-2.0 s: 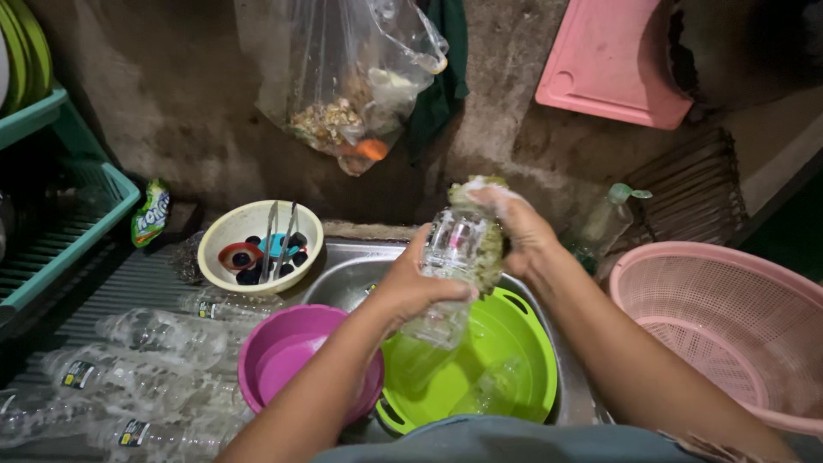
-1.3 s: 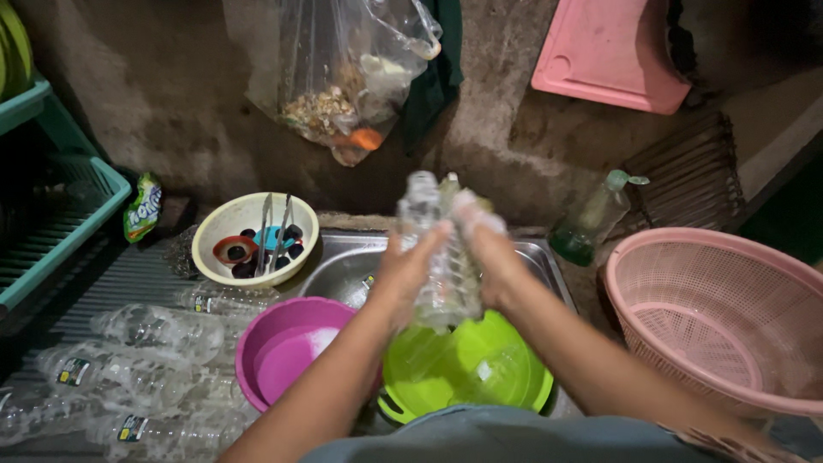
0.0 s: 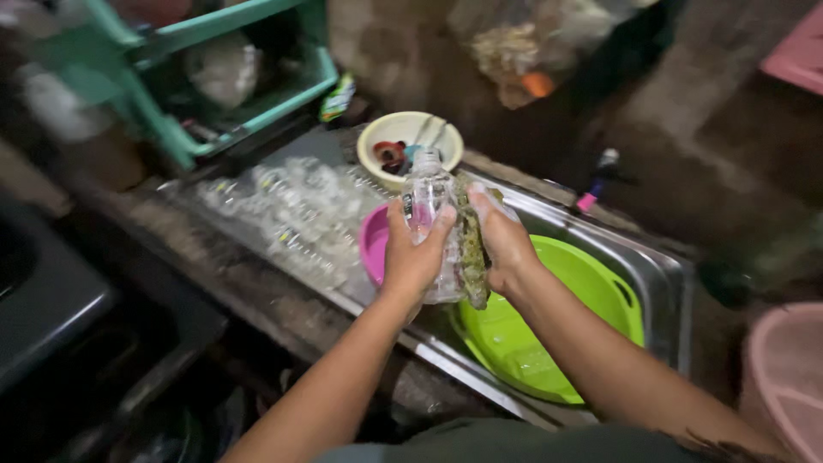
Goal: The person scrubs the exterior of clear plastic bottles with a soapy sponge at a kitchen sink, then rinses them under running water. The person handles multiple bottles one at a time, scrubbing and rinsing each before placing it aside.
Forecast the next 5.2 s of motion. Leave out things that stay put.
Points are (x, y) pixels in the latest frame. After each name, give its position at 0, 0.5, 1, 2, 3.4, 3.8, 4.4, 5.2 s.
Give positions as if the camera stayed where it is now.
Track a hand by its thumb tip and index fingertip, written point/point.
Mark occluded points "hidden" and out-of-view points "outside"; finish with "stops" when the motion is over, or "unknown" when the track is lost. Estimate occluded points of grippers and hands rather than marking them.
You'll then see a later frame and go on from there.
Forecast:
green soapy sponge: (471, 244) (348, 265) (332, 247) (322, 213) (532, 222) (665, 303) (640, 363) (670, 312)
clear plastic bottle: (433, 229) (305, 264) (303, 256) (304, 238) (321, 252) stops
clear plastic bottle: (574, 363) (574, 363) (574, 363) (574, 363) (574, 363) (574, 363) (603, 367) (620, 321)
left hand: (451, 215)/(398, 199) (303, 235)/(253, 252) (297, 236)/(257, 256) (293, 195)/(262, 210) (515, 170)/(495, 164) (632, 258)/(625, 263) (594, 378)/(589, 345) (617, 307)/(622, 322)
right hand: (476, 190)/(460, 190) (325, 248)/(324, 248) (310, 235)/(305, 220) (309, 204)/(314, 206) (543, 177)/(526, 181) (686, 268)/(658, 272) (657, 333)/(637, 334) (706, 279)/(671, 283)

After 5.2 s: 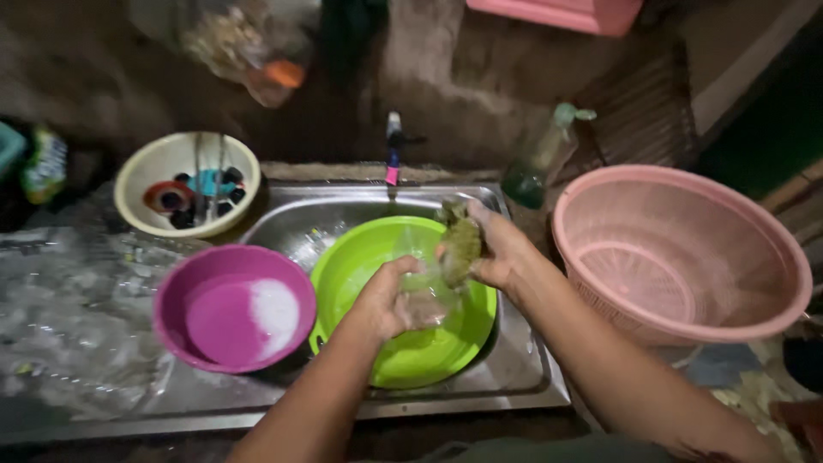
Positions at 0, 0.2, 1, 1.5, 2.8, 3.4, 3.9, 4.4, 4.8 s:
green soapy sponge: (459, 243) (429, 234) (369, 131) (397, 110) (413, 139) (290, 162) (369, 120) (370, 113) (377, 119)
clear plastic bottle: (422, 280) (403, 227) (382, 213) (396, 230) (378, 243) (320, 196) (348, 227) (349, 231) (368, 248)
left hand: (418, 263)/(431, 270) (397, 216)/(397, 217) (344, 159)/(345, 171) (345, 199)/(408, 218) (384, 222)/(367, 199) (301, 151)/(325, 152) (272, 142)/(353, 184) (287, 158)/(361, 191) (370, 210)/(367, 188)
right hand: (471, 199)/(449, 216) (416, 190)/(421, 196) (352, 150)/(383, 137) (376, 101)/(378, 112) (387, 131)/(383, 126) (278, 195)/(286, 152) (352, 117)/(352, 126) (355, 111)/(350, 114) (351, 130)/(356, 133)

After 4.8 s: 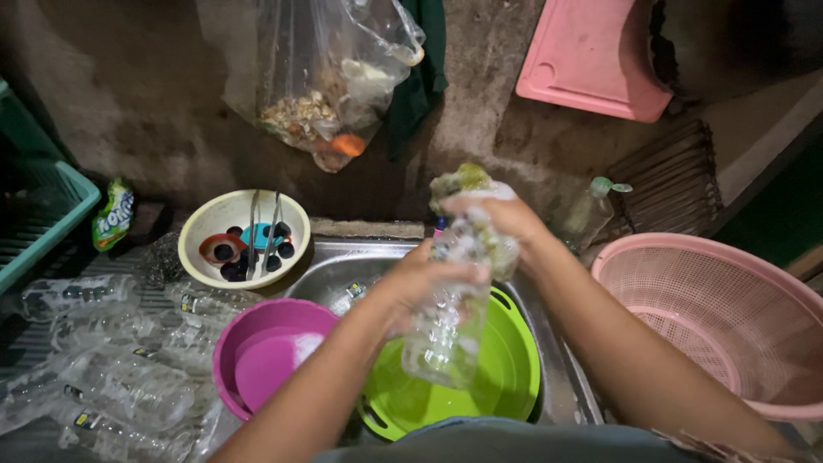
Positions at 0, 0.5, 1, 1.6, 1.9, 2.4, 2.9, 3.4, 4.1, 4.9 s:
green soapy sponge: (473, 199) (418, 229) (376, 260) (416, 242) (436, 262) (407, 279) (222, 394) (138, 434) (169, 457) (138, 430)
clear plastic bottle: (453, 306) (414, 282) (389, 278) (394, 270) (407, 279) (373, 291) (201, 407) outside (142, 451) (120, 421)
left hand: (483, 279)/(466, 256) (388, 214)/(412, 218) (368, 222)/(391, 217) (365, 222)/(383, 228) (394, 233)/(360, 228) (359, 261)/(321, 250) (154, 418)/(87, 421) outside (78, 450)/outside (84, 433)/(21, 436)
right hand: (453, 207)/(453, 209) (411, 215)/(393, 216) (378, 296)/(373, 249) (402, 229)/(391, 230) (429, 217)/(406, 224) (398, 229)/(372, 242) (172, 343)/(150, 362) (78, 431)/(91, 433) outside/(116, 444) (118, 441)/(113, 394)

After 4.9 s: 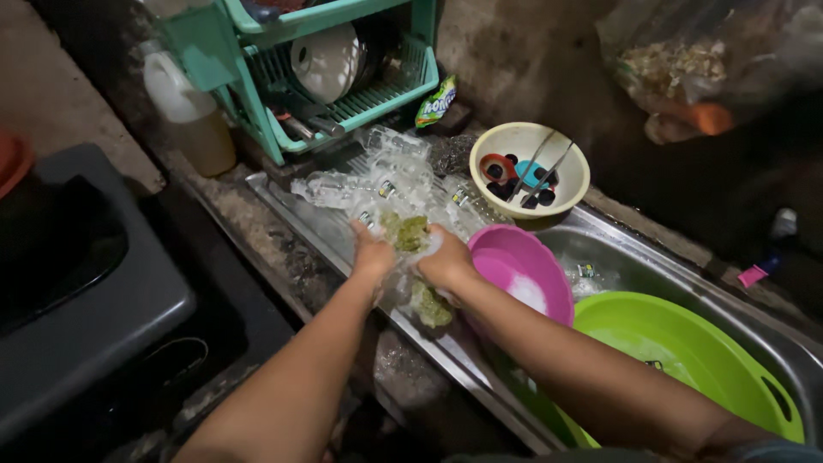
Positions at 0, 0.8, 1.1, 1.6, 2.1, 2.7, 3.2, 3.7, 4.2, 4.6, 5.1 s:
green soapy sponge: (419, 268) (446, 248) (485, 257) (717, 352) outside outside (726, 456) (788, 456) outside outside outside
clear plastic bottle: (386, 251) (403, 227) (404, 234) stops
clear plastic bottle: (646, 373) (646, 373) (646, 373) (646, 373) (646, 373) (646, 373) (673, 418) (690, 454) outside outside outside
left hand: (381, 244)/(353, 220) (407, 218)/(378, 206) (449, 212)/(423, 197) (678, 274)/(639, 243) outside (705, 414)/(701, 393) (646, 426)/(666, 375) (690, 421)/(678, 434) (764, 394)/(773, 423) outside outside
right hand: (408, 265)/(418, 231) (437, 238)/(442, 212) (468, 238)/(473, 218) (704, 319)/(717, 296) outside (766, 435)/(760, 422) (731, 433)/(728, 424) (792, 427)/(782, 422) outside outside outside

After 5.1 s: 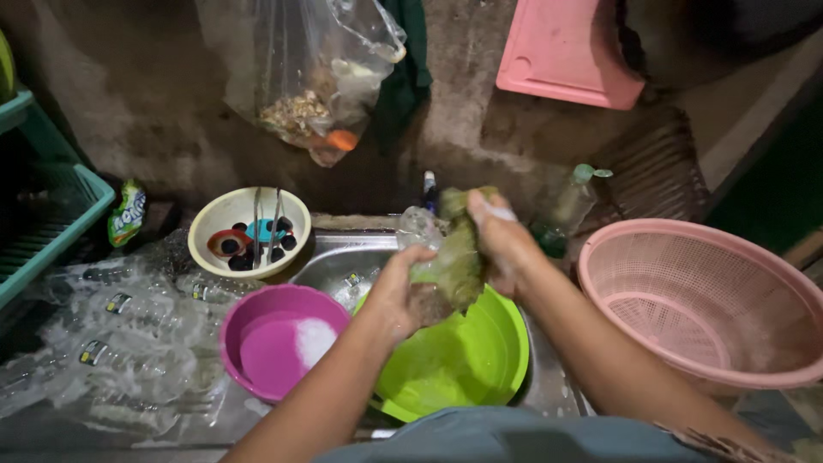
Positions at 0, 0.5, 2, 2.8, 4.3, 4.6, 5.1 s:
green soapy sponge: (460, 247) (468, 217) (475, 201) (444, 241) (458, 192) (460, 202) (424, 224)
clear plastic bottle: (426, 261) (431, 251) (426, 265) (413, 248) (395, 250) (395, 269) (416, 255)
left hand: (431, 249)/(445, 268) (465, 265)/(424, 241) (455, 257)/(470, 264) (419, 217)/(414, 230) (436, 239)/(456, 249) (459, 263)/(440, 237) (406, 220)/(433, 233)
right hand: (475, 199)/(467, 202) (446, 203)/(447, 203) (467, 206)/(466, 206) (447, 215)/(430, 238) (449, 192)/(443, 192) (447, 203)/(443, 202) (425, 210)/(416, 216)

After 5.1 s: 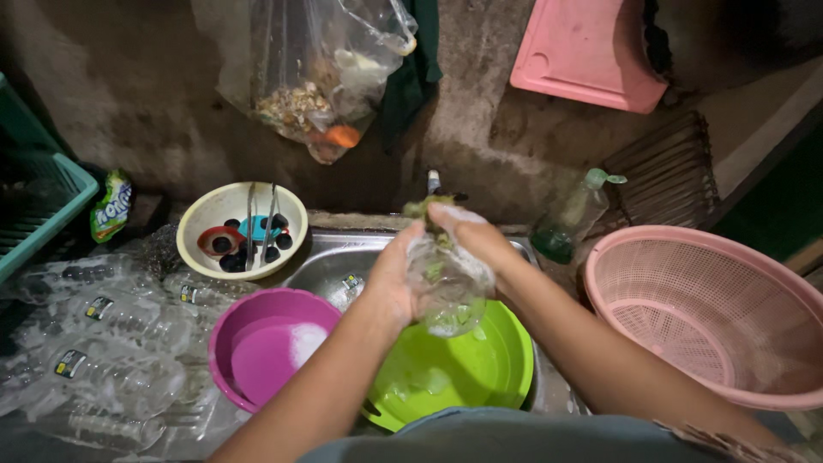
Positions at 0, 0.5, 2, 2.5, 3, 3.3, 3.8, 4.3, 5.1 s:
green soapy sponge: (437, 225) (411, 225) (390, 267) (210, 418) outside outside (162, 440) (170, 414) (179, 404)
clear plastic bottle: (446, 277) (405, 264) (347, 266) (155, 444) outside outside outside outside outside
left hand: (419, 221)/(447, 235) (405, 256)/(431, 238) (350, 238)/(292, 234) (129, 411)/outside outside outside outside outside outside
right hand: (439, 211)/(429, 216) (392, 276)/(415, 220) (383, 219)/(369, 222) (164, 390)/(166, 392) outside outside/(145, 448) (119, 424)/(132, 417) (133, 395)/(142, 392) (148, 382)/(154, 385)

